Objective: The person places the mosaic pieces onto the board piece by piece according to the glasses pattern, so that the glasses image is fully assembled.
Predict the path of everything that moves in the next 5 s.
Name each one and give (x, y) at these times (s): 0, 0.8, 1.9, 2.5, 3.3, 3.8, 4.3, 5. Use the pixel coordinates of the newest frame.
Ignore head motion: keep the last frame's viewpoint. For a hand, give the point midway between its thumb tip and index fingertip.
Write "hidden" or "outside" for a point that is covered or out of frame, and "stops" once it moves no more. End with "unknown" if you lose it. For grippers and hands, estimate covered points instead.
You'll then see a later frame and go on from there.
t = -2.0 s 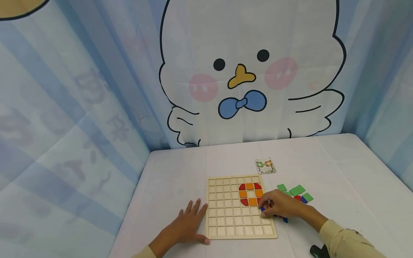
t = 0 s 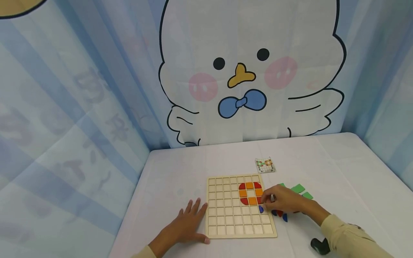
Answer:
blue semicircle piece: (285, 218) (285, 217) (286, 210) (287, 212) (284, 204) (277, 206) (269, 214) (265, 217)
right hand: (262, 205) (281, 212) (283, 211) (285, 212) (278, 206) (272, 207) (267, 215) (264, 218)

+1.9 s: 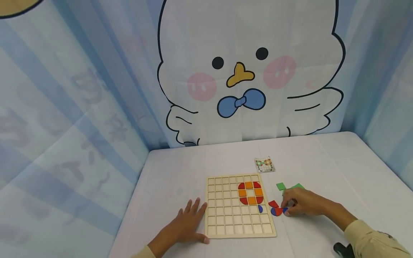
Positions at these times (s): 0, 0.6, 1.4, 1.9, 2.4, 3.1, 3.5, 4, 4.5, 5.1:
blue semicircle piece: (285, 210) (286, 211) (284, 204) (277, 205) (269, 213) (264, 217) stops
right hand: (282, 211) (285, 212) (278, 206) (272, 207) (266, 215) (263, 218) (266, 218) (264, 217) (271, 206) (270, 211)

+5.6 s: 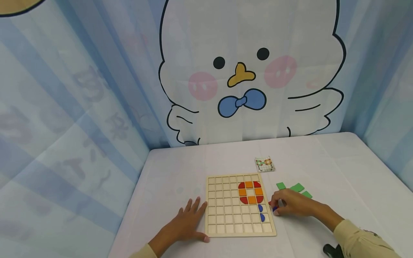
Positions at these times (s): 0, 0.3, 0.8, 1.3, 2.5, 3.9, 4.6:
blue semicircle piece: (275, 208) (276, 205) (275, 198) (276, 200) (263, 213) (260, 226) (259, 226)
right hand: (272, 210) (272, 208) (273, 200) (273, 203) (260, 215) (258, 227) (258, 226)

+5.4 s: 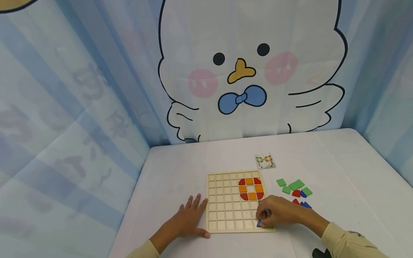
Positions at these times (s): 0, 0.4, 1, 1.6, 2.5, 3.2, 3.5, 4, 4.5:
green square piece: (281, 182) (281, 182) (281, 182) (282, 181) (282, 180) (279, 179) (271, 177) (251, 182) (239, 186)
right hand: (259, 221) (263, 214) (264, 213) (268, 195) (281, 181) (276, 181) (270, 177) (251, 181) (240, 185)

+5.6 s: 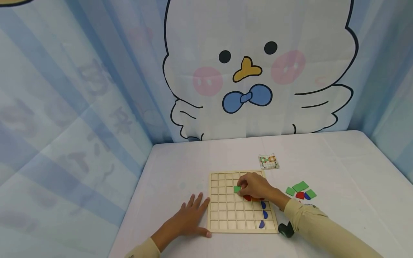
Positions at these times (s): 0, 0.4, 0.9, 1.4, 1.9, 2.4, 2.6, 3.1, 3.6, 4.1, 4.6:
green square piece: (303, 185) (303, 185) (303, 185) (303, 185) (303, 185) (303, 184) (303, 183) (298, 180) (274, 176) (244, 183) (231, 188)
right hand: (238, 190) (239, 190) (247, 185) (288, 181) (302, 184) (302, 184) (301, 184) (296, 179) (273, 176) (244, 181) (232, 187)

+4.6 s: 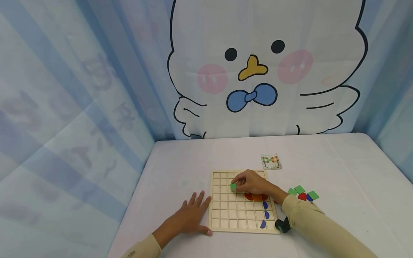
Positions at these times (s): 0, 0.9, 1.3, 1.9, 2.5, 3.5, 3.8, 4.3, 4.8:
red quarter-circle piece: (279, 201) (279, 201) (279, 201) (279, 201) (279, 201) (275, 188) (268, 188) (259, 186) (250, 185)
right hand: (234, 186) (232, 188) (232, 189) (252, 181) (276, 199) (270, 190) (264, 191) (257, 186) (248, 186)

